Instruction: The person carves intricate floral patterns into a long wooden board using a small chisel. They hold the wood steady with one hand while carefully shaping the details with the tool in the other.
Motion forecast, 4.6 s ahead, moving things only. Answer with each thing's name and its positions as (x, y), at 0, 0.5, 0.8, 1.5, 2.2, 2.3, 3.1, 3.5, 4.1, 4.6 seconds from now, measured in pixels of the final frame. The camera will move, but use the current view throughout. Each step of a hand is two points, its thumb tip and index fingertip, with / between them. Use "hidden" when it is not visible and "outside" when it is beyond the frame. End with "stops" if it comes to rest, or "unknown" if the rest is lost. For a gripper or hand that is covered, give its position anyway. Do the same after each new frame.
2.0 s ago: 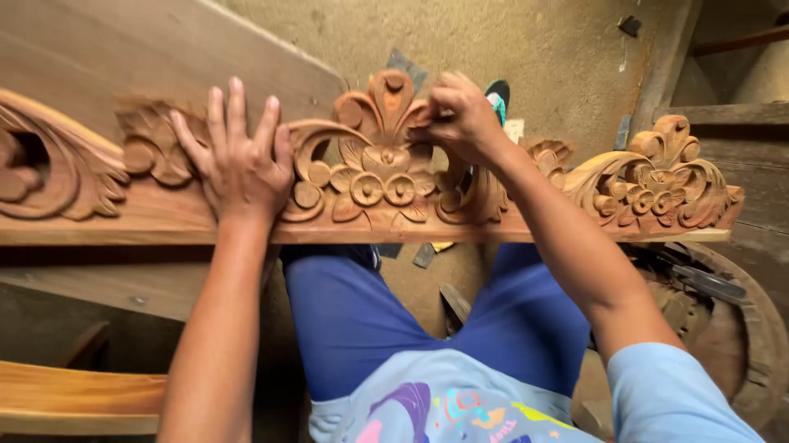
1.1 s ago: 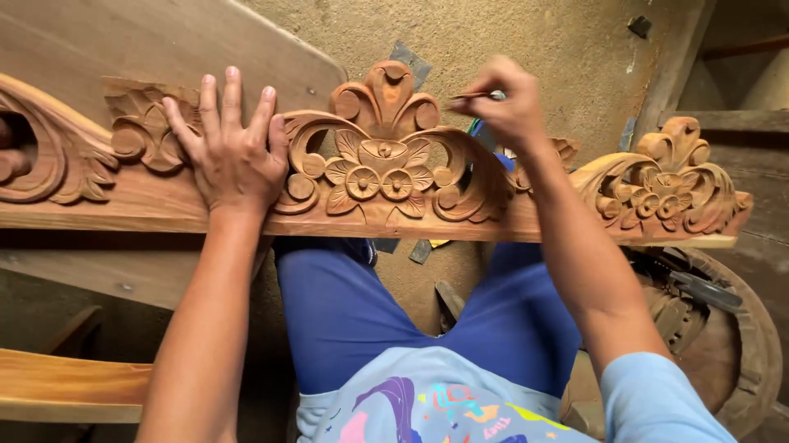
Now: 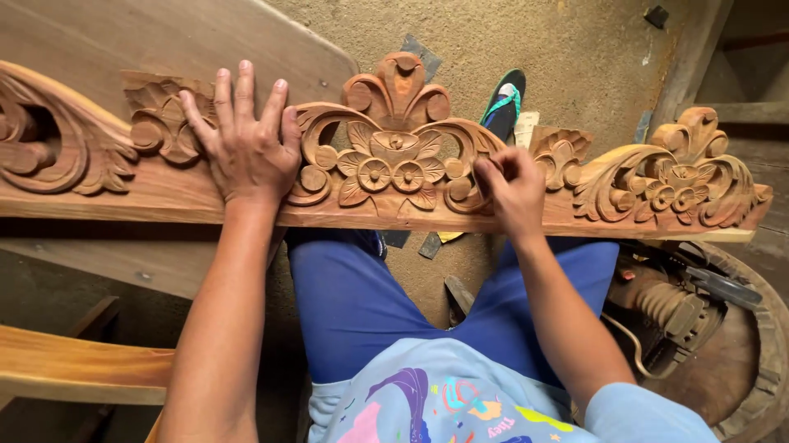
small folded sandpaper piece: (491, 161) (431, 215) (412, 226) (341, 216) (269, 206) (258, 205) hidden hidden hidden (192, 201)
left hand: (291, 110)/(284, 83) (283, 151)/(242, 115) (128, 230)/(93, 257) (153, 240)/(125, 237) (144, 241)/(124, 237) (150, 240)/(127, 235) (143, 244)/(118, 238) (140, 245)/(113, 239) (156, 233)/(126, 232) (135, 249)/(110, 244)
right hand: (481, 160)/(492, 168) (432, 216)/(427, 206) (416, 230)/(412, 224) (350, 213)/(348, 197) (248, 178)/(243, 157) (270, 211)/(260, 196) (273, 172)/(254, 158) (255, 195)/(250, 183) (273, 173)/(255, 172) (220, 239)/(196, 222)

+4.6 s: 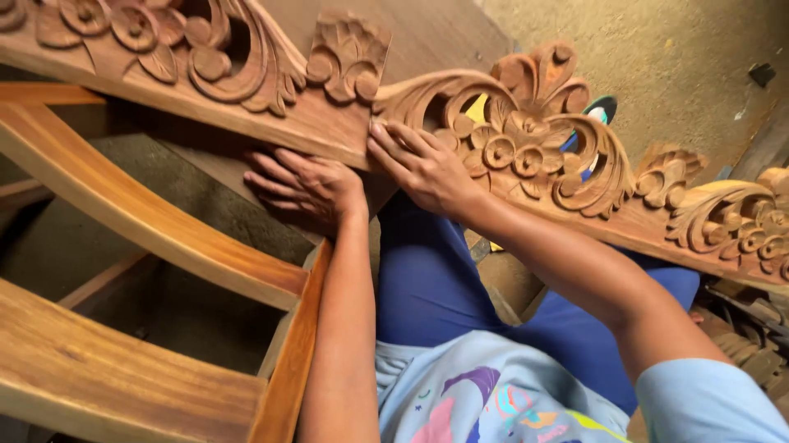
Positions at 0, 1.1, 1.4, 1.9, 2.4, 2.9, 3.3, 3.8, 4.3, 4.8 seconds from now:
long carved wooden board: (514, 154) (514, 154) (514, 154) (514, 154) (520, 155) (525, 154) (528, 158) (532, 154) stops
small folded sandpaper piece: (375, 124) (382, 121) (443, 143) (544, 178) (643, 212) (633, 181) (662, 243) (597, 187) (584, 182) (582, 192)
left hand: (297, 160)/(276, 151) (309, 156)/(278, 150) (309, 163)/(285, 152) (311, 169)/(287, 158) (487, 115)/(475, 73) (574, 258)/(591, 215) (571, 224)/(573, 203) (545, 112)/(528, 67) (529, 110)/(520, 64) (537, 105)/(523, 61)
right hand: (389, 164)/(369, 145) (394, 163)/(373, 136) (462, 90)/(461, 63) (595, 242)/(578, 223) (566, 231)/(553, 213) (613, 183)/(642, 164) (647, 244)/(662, 235) (583, 188)/(592, 186) (571, 178)/(582, 193) (574, 193)/(581, 202)

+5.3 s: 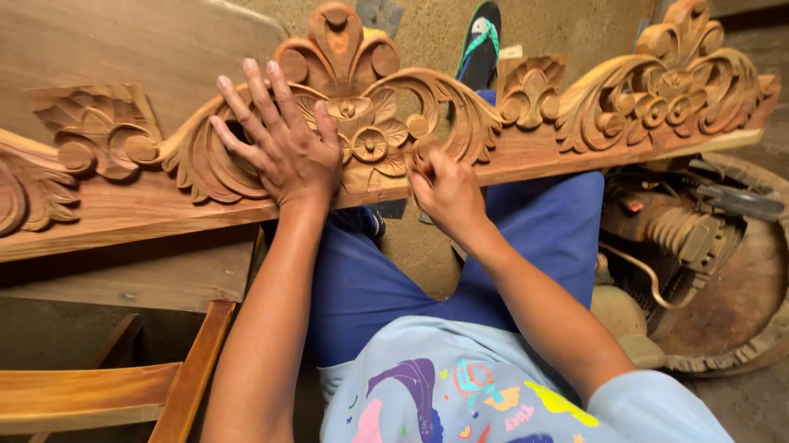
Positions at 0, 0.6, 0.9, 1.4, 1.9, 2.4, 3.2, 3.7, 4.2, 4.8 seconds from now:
long carved wooden board: (353, 144) (356, 145) (355, 143) (353, 147) (355, 168) (361, 157) (356, 144) (353, 147) (357, 146) (370, 150)
small folded sandpaper piece: (419, 160) (427, 184) (422, 179) (449, 174) (460, 243) (424, 198) (415, 179) (414, 177) (418, 165) (540, 188)
left hand: (319, 104)/(269, 62) (324, 103)/(277, 65) (322, 102)/(274, 63) (322, 107)/(274, 68) (447, 249)/(444, 249) (339, 129)/(327, 113) (338, 119)/(319, 95) (335, 118)/(317, 96) (340, 121)/(322, 95) (349, 126)/(335, 100)
right hand: (413, 171)/(428, 181) (421, 187)/(429, 191) (417, 180)/(419, 174) (449, 177)/(449, 173) (458, 239)/(454, 240) (423, 196)/(422, 186) (417, 180)/(410, 162) (411, 182)/(423, 191) (421, 170)/(429, 179) (559, 187)/(537, 173)

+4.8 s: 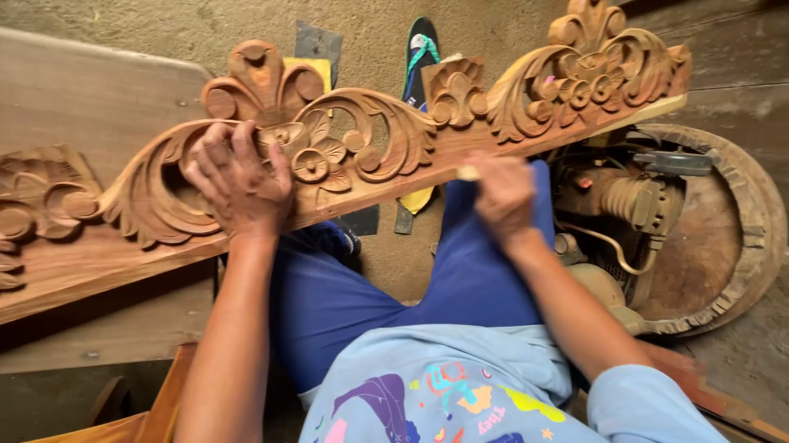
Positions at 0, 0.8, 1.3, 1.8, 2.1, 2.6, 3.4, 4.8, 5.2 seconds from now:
long carved wooden board: (296, 166) (301, 169) (287, 169) (288, 177) (304, 198) (346, 210) (291, 168) (212, 186) (216, 185)
small folded sandpaper piece: (469, 174) (430, 184) (479, 177) (558, 190) (626, 280) (686, 283) (491, 153) (268, 148) (253, 140)
left hand: (270, 147)/(249, 125) (275, 147)/(254, 128) (428, 211)/(412, 168) (384, 193)/(404, 165) (375, 210)/(405, 185) (397, 228)/(427, 184) (183, 168)/(125, 185) (130, 171)/(87, 177) (118, 176)/(110, 184)
right hand: (486, 170)/(466, 160) (443, 190)/(430, 170) (466, 184)/(472, 176) (551, 186)/(556, 185) (621, 275)/(625, 276) (685, 278)/(687, 285) (479, 153)/(488, 144) (253, 158)/(266, 148) (249, 144)/(255, 144)

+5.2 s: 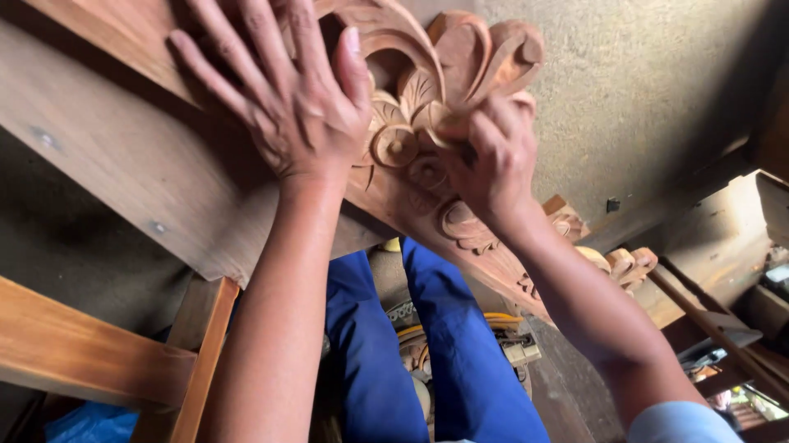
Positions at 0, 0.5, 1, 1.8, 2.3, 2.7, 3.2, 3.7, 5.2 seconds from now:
long carved wooden board: (412, 155) (413, 158) (392, 165) (394, 171) (409, 166) (414, 163) (409, 165) (418, 161) (440, 164)
small folded sandpaper piece: (454, 133) (494, 102) hidden hidden hidden hidden (453, 146) (471, 197) (446, 175)
left hand: (350, 29)/outside (352, 30)/outside (330, 32)/(291, 11) (324, 40)/(289, 15) (336, 39)/outside (341, 36)/outside (337, 36)/outside (347, 32)/outside (371, 48)/outside
right hand: (443, 128)/(453, 138) (449, 98)/(483, 97) (369, 77)/(413, 78) (397, 72)/(408, 92) unknown

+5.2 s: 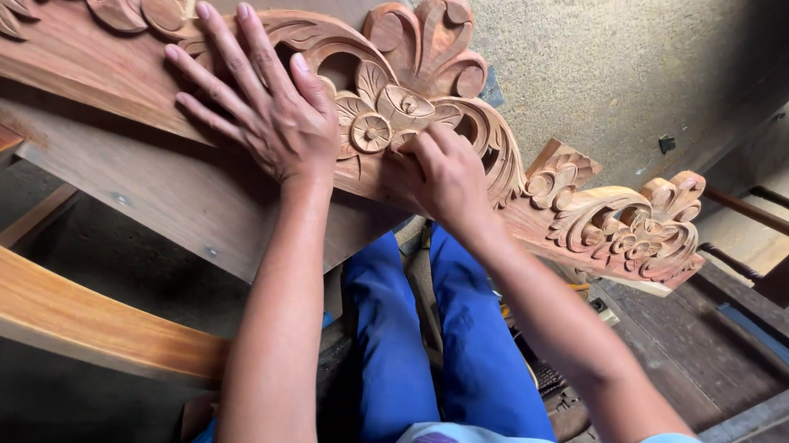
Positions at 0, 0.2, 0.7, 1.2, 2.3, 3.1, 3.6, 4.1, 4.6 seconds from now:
long carved wooden board: (388, 137) (381, 142) (372, 132) (367, 132) (368, 132) (396, 137) (391, 142) (385, 133) (377, 127)
small folded sandpaper piece: (402, 145) (417, 164) (409, 171) (431, 159) hidden (476, 186) (493, 118) (474, 106) (446, 96)
left hand: (292, 62)/(236, 15) (285, 60)/(233, 15) (278, 56)/(228, 13) (275, 55)/(228, 17) (274, 48)/(231, 13) (318, 69)/(248, 26) (292, 102)/(223, 87) (284, 93)/(220, 78) (281, 93)/(214, 76)
right hand: (402, 154)/(420, 158) (417, 156)/(427, 160) (402, 166)/(401, 159) (428, 158)/(417, 154) (416, 165)/(424, 166) (473, 184)/(488, 193) (482, 111)/(491, 107) (456, 102)/(461, 97) (442, 104)/(439, 90)

